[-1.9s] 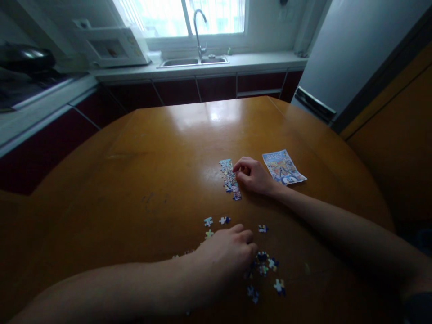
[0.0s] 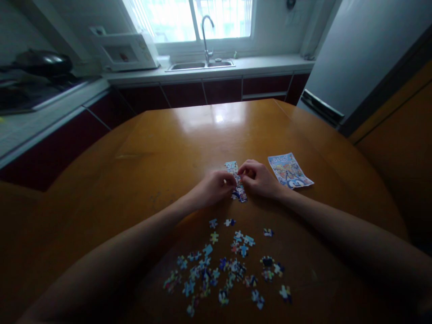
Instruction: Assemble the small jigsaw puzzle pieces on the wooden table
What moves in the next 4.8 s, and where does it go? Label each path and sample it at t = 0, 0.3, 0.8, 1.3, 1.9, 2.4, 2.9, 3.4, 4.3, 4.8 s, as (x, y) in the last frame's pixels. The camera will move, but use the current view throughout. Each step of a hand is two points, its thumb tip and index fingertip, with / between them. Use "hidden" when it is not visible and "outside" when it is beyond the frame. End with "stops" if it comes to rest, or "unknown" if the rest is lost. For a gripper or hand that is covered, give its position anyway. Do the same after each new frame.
left hand: (234, 187)/(235, 190) (235, 188)/(231, 188) (236, 197)/(231, 192) (236, 198)/(230, 193) (237, 194)/(226, 192) (238, 193)/(226, 192) (237, 193)/(225, 191) (237, 193)/(225, 192) (241, 197)/(231, 186) (241, 194)/(231, 185)
right hand: (243, 177)/(239, 177) (236, 189)/(233, 179) (236, 191)/(232, 180) (237, 191)/(232, 181) (236, 191)/(231, 181) (235, 194)/(230, 182) (235, 193)/(231, 180) (236, 192)/(231, 178) (240, 174)/(235, 173) (240, 171)/(236, 174)

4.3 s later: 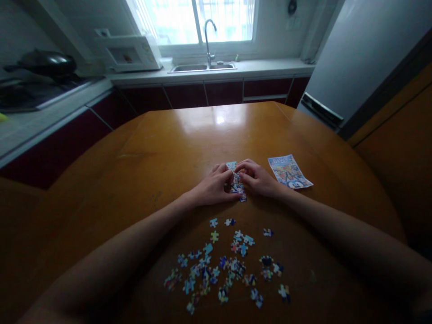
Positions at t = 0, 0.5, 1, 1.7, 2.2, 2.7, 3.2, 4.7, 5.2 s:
blue and white puzzle piece: (277, 268) (277, 268) (277, 268) (277, 268) (277, 268) (277, 268) (277, 268) (280, 270) (247, 200)
left hand: (242, 197)/(231, 186) (242, 194)/(231, 185) (237, 190)/(232, 182) (231, 177)/(233, 163) (234, 181)/(234, 162) (235, 185)/(235, 162) (238, 191)/(237, 164) (229, 170)/(230, 161) (235, 183)/(236, 181)
right hand: (240, 175)/(236, 174) (241, 171)/(236, 174) (245, 177)/(236, 175) (236, 190)/(232, 178) (241, 170)/(238, 171) (243, 170)/(238, 172) (243, 171)/(238, 172) (286, 266)/(286, 276) (251, 200)/(249, 200)

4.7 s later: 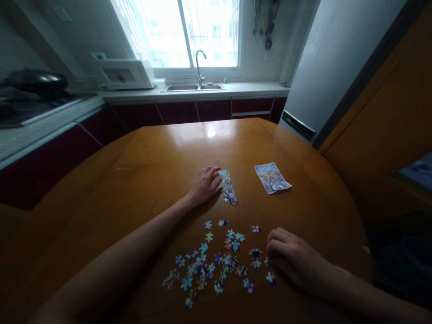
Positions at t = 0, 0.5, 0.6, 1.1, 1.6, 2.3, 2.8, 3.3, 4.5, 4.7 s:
blue and white puzzle piece: (268, 260) (237, 202) (228, 196) (230, 197) stops
left hand: (221, 178)/(222, 170) (226, 189)/(228, 187) (228, 194)/(228, 193) (228, 198)/(228, 200) (228, 198)/(229, 199) (224, 197)/(229, 202) (224, 196)/(232, 201) (226, 199)/(231, 204) (211, 172)/(214, 170) (220, 182)/(219, 166)
right hand: (273, 256)/(273, 265) (241, 202)/(239, 202) (235, 200)/(231, 200) (231, 204)/(228, 205) (232, 204)/(230, 208) (237, 200)/(233, 205) (241, 196)/(234, 201) (235, 203)/(231, 210) (238, 200)/(232, 206) (239, 199)/(233, 204)

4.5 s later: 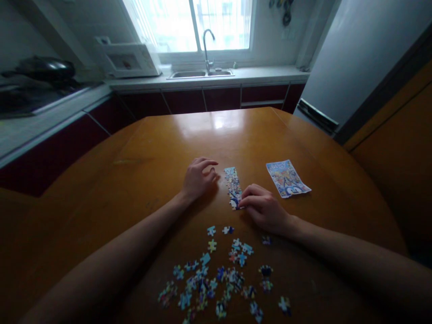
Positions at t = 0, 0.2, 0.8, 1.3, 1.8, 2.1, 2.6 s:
partly assembled puzzle section: (233, 187) (233, 187) (235, 189) (239, 193) stops
blue and white puzzle piece: (237, 203) (237, 203) (240, 205) (244, 209) stops
left hand: (216, 170)/(220, 167) (226, 181)/(225, 162) (232, 202)/(235, 168) (237, 206)/(239, 171) (224, 175)/(228, 168) (227, 177)/(229, 171) (227, 178)/(230, 172)
right hand: (247, 205)/(239, 211) (247, 203)/(240, 209) (249, 200)/(242, 206) (250, 199)/(243, 205) (253, 191)/(244, 192) stops

